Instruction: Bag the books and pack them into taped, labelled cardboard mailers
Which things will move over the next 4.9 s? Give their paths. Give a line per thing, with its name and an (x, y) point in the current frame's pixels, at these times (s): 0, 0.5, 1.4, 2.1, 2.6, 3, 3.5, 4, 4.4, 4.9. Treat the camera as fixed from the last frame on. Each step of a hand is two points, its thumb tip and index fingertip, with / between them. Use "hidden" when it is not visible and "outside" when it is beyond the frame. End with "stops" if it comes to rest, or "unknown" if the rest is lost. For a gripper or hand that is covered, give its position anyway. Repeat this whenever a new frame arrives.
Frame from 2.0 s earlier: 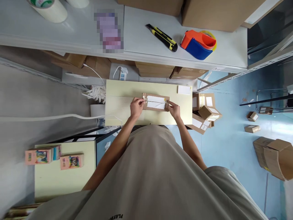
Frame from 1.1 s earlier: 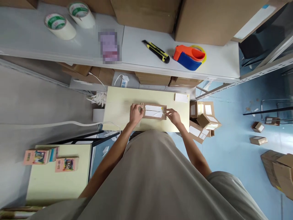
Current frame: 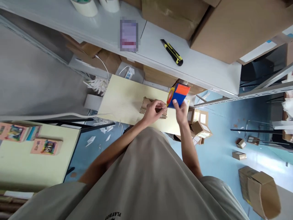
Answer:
orange and blue tape dispenser: (179, 95) (154, 104) hidden (149, 103) (152, 103) (152, 105) (153, 107) (161, 110) (166, 112) (181, 114)
left hand: (166, 107)/(164, 105) (149, 113)/(148, 113) (135, 105)/(136, 108) (140, 103)/(140, 105) unknown
right hand: (175, 99)/(174, 97) (149, 108)/(150, 107) unknown

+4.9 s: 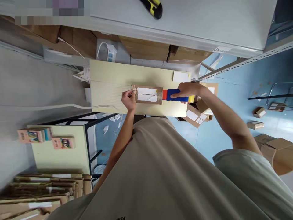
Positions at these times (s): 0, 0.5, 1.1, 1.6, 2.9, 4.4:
small cardboard mailer box: (147, 95) (148, 95) (149, 94) (145, 97) (149, 92) (155, 90)
orange and blue tape dispenser: (177, 95) (176, 97) (177, 94) outside (195, 12) (195, 12)
left hand: (133, 91)/(133, 90) (134, 91)/(133, 90) (147, 84)/(144, 78) (200, 34)/outside (137, 91)/(138, 95) (174, 80)/(172, 77)
right hand: (167, 100)/(177, 101) (171, 101)/(177, 100) (176, 95)/(180, 97) (197, 19)/outside (164, 95)/(161, 97) (185, 82)/(183, 82)

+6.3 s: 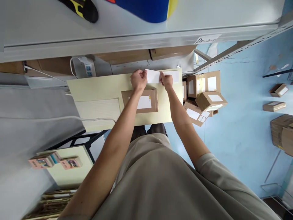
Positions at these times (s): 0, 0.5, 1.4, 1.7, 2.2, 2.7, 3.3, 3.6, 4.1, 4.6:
white adhesive label: (153, 76) (153, 77) (134, 117) (114, 136) (59, 155) outside outside outside (26, 168) (92, 141)
left hand: (150, 67)/(147, 72) (149, 69)/(147, 72) (135, 120)/(133, 109) (129, 132)/(131, 129) (97, 148)/(103, 142) (66, 152)/(75, 147) unknown
right hand: (159, 70)/(160, 80) (160, 71)/(160, 79) (154, 100)/(157, 106) (143, 109)/(150, 112) (102, 119)/(118, 115) (62, 154)/(66, 152) (25, 159)/(52, 153) (41, 152)/(65, 147) (83, 147)/(89, 146) (129, 125)/(134, 122)

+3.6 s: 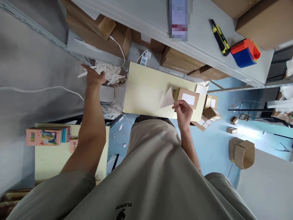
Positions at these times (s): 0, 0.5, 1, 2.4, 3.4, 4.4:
white adhesive label: (168, 99) (182, 105) (192, 102) (183, 98) stops
right hand: (174, 102)/(174, 106) (184, 109)/(181, 111) (198, 106)/(194, 107) (190, 99)/(188, 102) (187, 101)/(187, 101) (180, 93)/(180, 96)

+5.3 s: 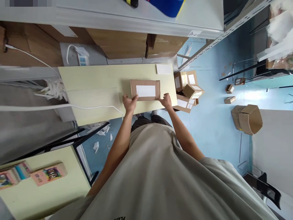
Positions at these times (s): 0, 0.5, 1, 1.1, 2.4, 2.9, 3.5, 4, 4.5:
small cardboard mailer box: (146, 90) (155, 97) (190, 92) (191, 88) hidden hidden hidden hidden hidden
white adhesive label: (146, 91) (154, 95) hidden hidden hidden hidden hidden hidden hidden
pink illustrated book: (6, 179) (6, 179) (6, 179) (6, 179) (6, 179) (6, 179) (6, 179) outside outside
left hand: (137, 95)/(129, 93) (149, 107)/(146, 107) (187, 91)/(184, 83) (191, 82)/(190, 73) (138, 130)/(138, 127) (68, 192)/(71, 185) outside/(3, 216) (17, 181)/(13, 180) (16, 177)/(18, 175)
right hand: (157, 98)/(162, 96) (167, 103)/(166, 103) unknown

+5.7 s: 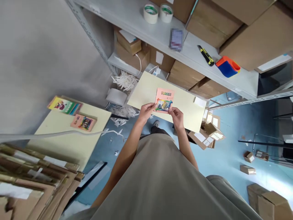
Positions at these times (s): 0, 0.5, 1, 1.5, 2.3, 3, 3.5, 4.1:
pink illustrated book: (164, 101) (179, 87) (181, 85) (172, 80) (170, 83) (172, 83) (173, 84) (170, 85)
left hand: (159, 104)/(158, 106) (179, 90)/(176, 92) (176, 85)/(171, 89) (170, 81)/(167, 83) (165, 83)/(163, 83) (166, 82)/(161, 84) (167, 84)/(166, 85) (167, 79)/(164, 86)
right hand: (169, 108)/(168, 110) (181, 92)/(179, 92) (184, 85)/(179, 90) (179, 82)/(177, 84) (175, 83)/(171, 87) (178, 86)/(176, 86) (180, 86)/(177, 87) (180, 86)/(174, 91)

